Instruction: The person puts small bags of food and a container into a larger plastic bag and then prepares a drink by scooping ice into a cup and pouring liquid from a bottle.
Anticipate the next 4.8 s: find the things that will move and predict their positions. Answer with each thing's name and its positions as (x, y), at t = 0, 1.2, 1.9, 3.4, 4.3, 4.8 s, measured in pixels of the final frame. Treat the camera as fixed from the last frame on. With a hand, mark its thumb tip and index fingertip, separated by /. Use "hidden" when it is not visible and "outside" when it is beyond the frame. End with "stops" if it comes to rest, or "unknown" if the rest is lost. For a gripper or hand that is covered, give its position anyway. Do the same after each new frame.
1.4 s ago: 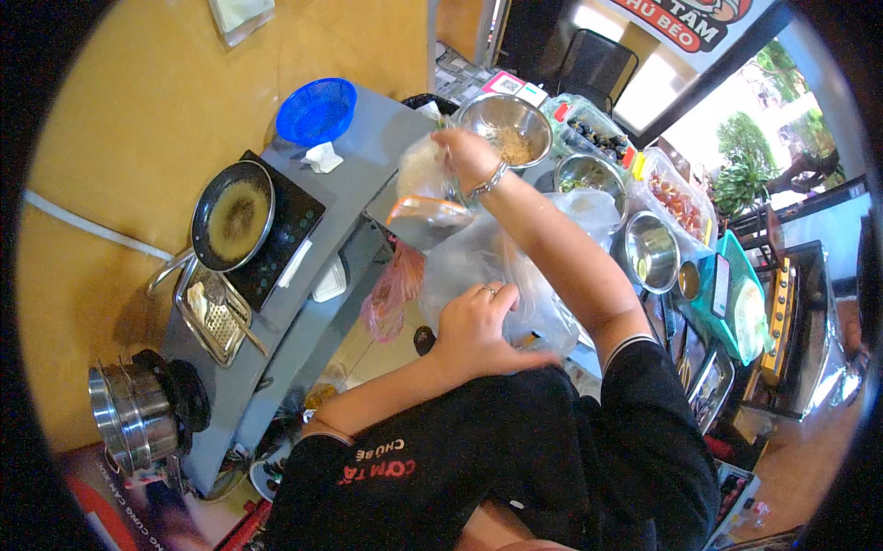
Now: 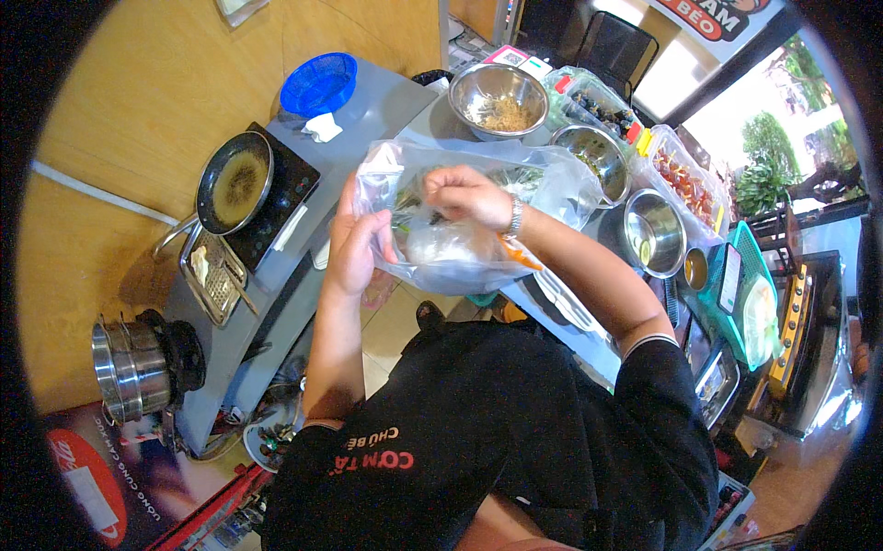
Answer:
large clear plastic bag: (476, 214) (470, 211) (489, 189) (492, 199) (493, 198) (489, 205)
small food bag with orange strip: (476, 248) (479, 248) (479, 224) (518, 233) (492, 248) (493, 246)
small bag of green herbs: (406, 209) (432, 207) (451, 185) (477, 177) hidden hidden
white foam food container: (568, 296) (568, 296) (568, 296) (576, 281) (491, 191) (480, 185)
left hand: (379, 212)/(372, 163) (412, 192)/(383, 129) (443, 182)/(439, 127) (429, 186)/(417, 119) (463, 211)/(470, 155) (463, 219)/(471, 167)
right hand: (426, 204)/(440, 211) (437, 192)/(442, 186) (445, 203)/(450, 150) (596, 296)/(593, 297) (501, 196)/(507, 201) (560, 209)/(595, 197)

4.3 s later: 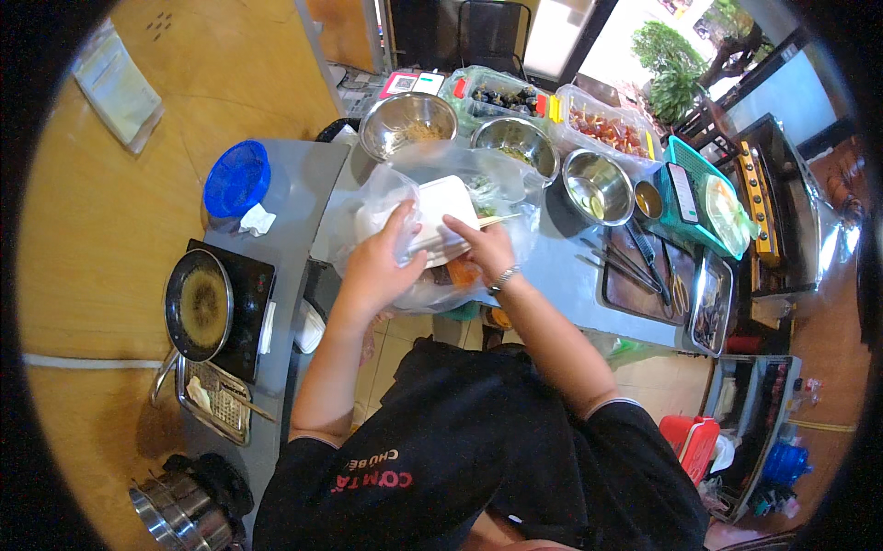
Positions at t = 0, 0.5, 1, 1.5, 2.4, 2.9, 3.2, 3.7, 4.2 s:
large clear plastic bag: (444, 227) (446, 234) (448, 235) (488, 231) (502, 238) (495, 243) (490, 241) (490, 238) (485, 230)
small food bag with orange strip: (462, 273) (464, 270) (460, 275) (497, 269) (495, 266) (518, 252) (518, 239) (517, 234) (511, 256)
white foam food container: (439, 220) (429, 221) (432, 221) (478, 206) (482, 210) (479, 204) (475, 205) (476, 205) (463, 208)
small bag of dark sauce: hidden hidden hidden hidden hidden hidden (522, 108) (508, 83) (479, 206)
left hand: (422, 251)/(407, 197) (425, 257)/(412, 207) (397, 187)/(367, 131) (439, 202)/(425, 143) (479, 247)/(473, 204) (420, 217)/(391, 187) (424, 216)/(383, 192) (428, 205)/(389, 166) (445, 195)/(416, 153)
right hand: (449, 221)/(455, 222) (508, 211)/(534, 184) (550, 143)/(548, 142) (578, 212)/(597, 183) (503, 289)/(524, 246) (535, 87)/(539, 86) (517, 97)/(522, 99) (516, 82)/(514, 80) (490, 200)/(477, 193)

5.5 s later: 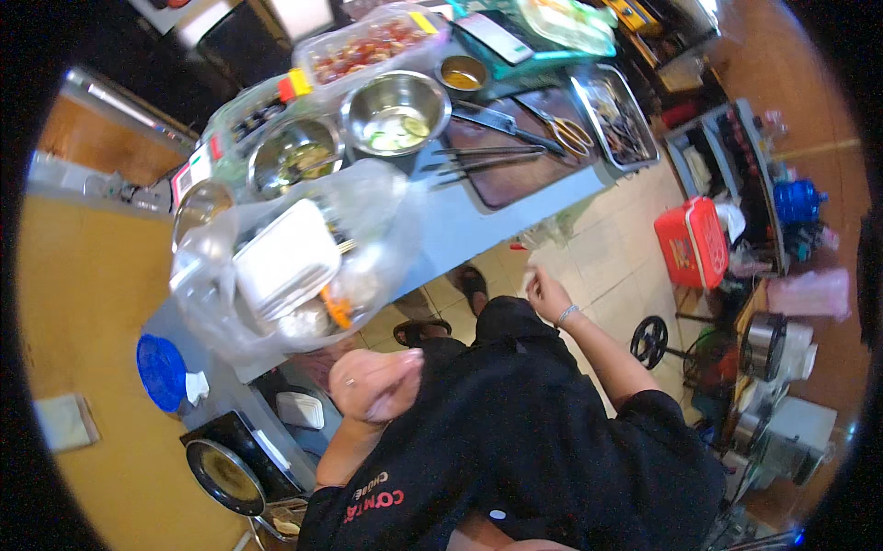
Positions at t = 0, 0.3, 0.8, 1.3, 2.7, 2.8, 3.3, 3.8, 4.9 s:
large clear plastic bag: (297, 262) (297, 262) (297, 262) (297, 262) (297, 262) (297, 262) (297, 262) (326, 248) (352, 276)
small food bag with orange strip: (345, 300) hidden hidden hidden hidden hidden hidden (340, 314) (366, 334)
white foam food container: (287, 259) (287, 259) (287, 259) (287, 259) (287, 259) (287, 259) (287, 259) (287, 261) (325, 273)
red and white sauce packets: hidden hidden hidden hidden (556, 268) (564, 266) (390, 343) hidden hidden
pale green plastic bag: (549, 231) (549, 231) (562, 220) (561, 257) (556, 238) (559, 234) (578, 213) stops
left hand: (415, 369)/(405, 368) (526, 309)/(514, 318) (568, 233)/(565, 227) (549, 270)/(541, 262) (557, 270)/(553, 265) (565, 266)/(559, 264) (399, 365)/(378, 370) (250, 275)/(204, 300) (230, 331)/(217, 314)
right hand: (527, 285)/(528, 285) (553, 290)/(554, 288) (567, 248)/(569, 249) (584, 285)/(593, 272) (566, 289)/(571, 267) (564, 289)/(574, 264) (520, 216)/(518, 206) (392, 202)/(380, 174) (451, 147)/(451, 137)

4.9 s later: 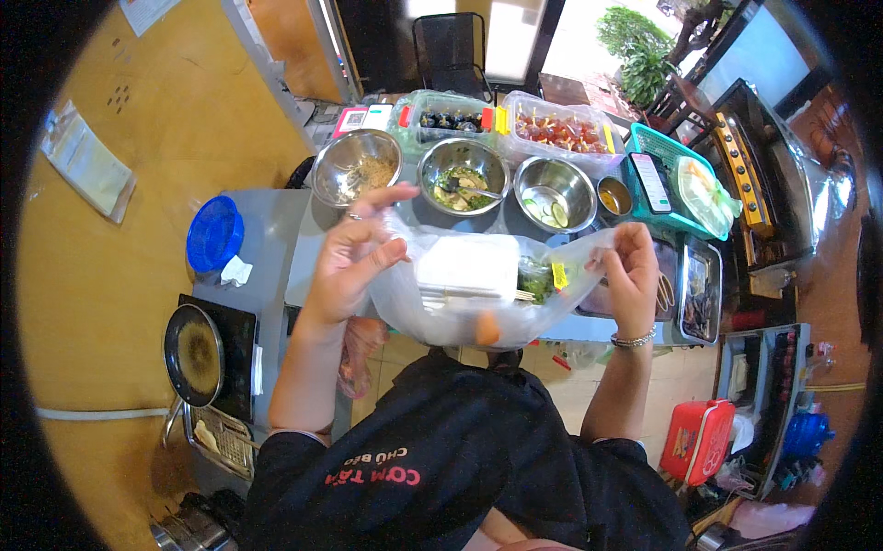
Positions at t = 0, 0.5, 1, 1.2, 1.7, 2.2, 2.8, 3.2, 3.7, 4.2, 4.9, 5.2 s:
large clear plastic bag: (483, 287) (468, 295) (471, 293) (474, 295) (464, 288) (473, 289) stops
white foam food container: (469, 270) (433, 245) (430, 240) (428, 248) (441, 246) (453, 252) (444, 245) (444, 239) (449, 242) (461, 237) (469, 235) (471, 234)
left hand: (407, 249)/(406, 230) (542, 281)/(554, 251) (533, 273)/(532, 262) (500, 283)/(510, 276) (497, 277)/(501, 269) (458, 300)/(441, 310) (502, 278)/(498, 272) (501, 288)/(501, 279) (504, 292)/(497, 285) (490, 306)/(499, 295) (494, 292)/(491, 285) (491, 290)/(486, 286)
right hand: (608, 246)/(613, 239) (513, 264)/(513, 250) (519, 311)/(517, 302) (559, 269)/(547, 237) (513, 231)/(503, 256) (514, 245)/(516, 266) (512, 268)/(517, 248) (520, 272)/(497, 237) (520, 311)/(520, 302) (518, 280)/(510, 263) (498, 288)/(500, 277) (500, 280)/(495, 273)

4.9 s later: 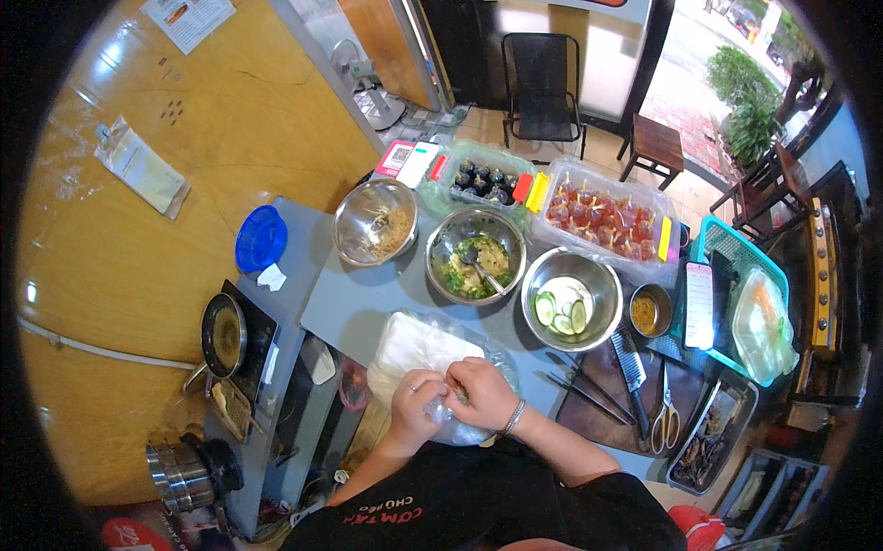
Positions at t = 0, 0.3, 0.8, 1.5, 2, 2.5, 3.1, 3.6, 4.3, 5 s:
white foam food container: (421, 349) (421, 350) (407, 356) (397, 360) (394, 363) (423, 375) hidden hidden hidden hidden
left hand: (449, 397)/(443, 392) (447, 393)/(439, 391) (439, 384)/(432, 385) (443, 389)/(431, 388) (439, 397)/(425, 398) (436, 445)/(421, 424) (530, 532)/(531, 509) outside/(598, 547) (705, 531)/(685, 544) (691, 537)/(691, 532)
right hand: (449, 397)/(457, 386) (448, 394)/(447, 385) (453, 379)/(447, 361) (462, 386)/(459, 377) (456, 377)/(463, 368) (504, 407)/(516, 396) outside outside outside unknown

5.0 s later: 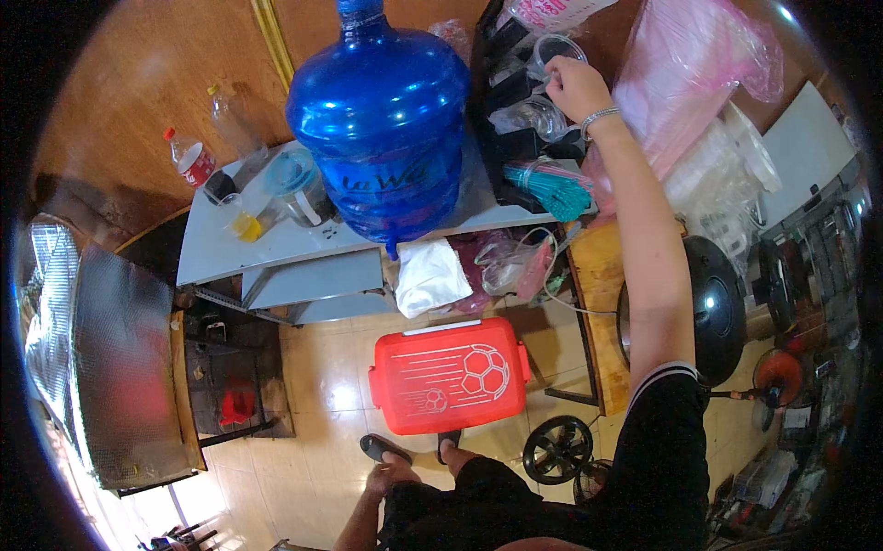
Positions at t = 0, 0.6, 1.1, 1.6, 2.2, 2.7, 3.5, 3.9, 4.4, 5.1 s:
clear plastic cup: (557, 55) (558, 53) (465, 317) (437, 469) (386, 347) (378, 370) (384, 392) (424, 383) (415, 380) (389, 395)
red cooler lid: (448, 375) (448, 375) (448, 375) (450, 375) (442, 305) (425, 318) stops
red ice scoop: hidden hidden hidden hidden (455, 387) (450, 403) (429, 385) (448, 378) (462, 377) (423, 385)
left hand: (397, 470)/(394, 465) (405, 467)/(407, 461) (432, 419)/(396, 384) (445, 485)/(429, 462) (396, 358)/(379, 333) (388, 385)/(370, 360) (393, 399)/(385, 377) (438, 395)/(421, 370) (430, 388)/(407, 367) (405, 403)/(378, 386)
right hand: (551, 74)/(551, 71) (546, 66)/(551, 48) (474, 352)/(469, 336) (491, 408)/(474, 402) (471, 393)/(480, 386) (466, 404)/(472, 395) (445, 390)/(454, 389) (468, 382)/(477, 381) (482, 384)/(492, 386) (435, 399)/(439, 396)

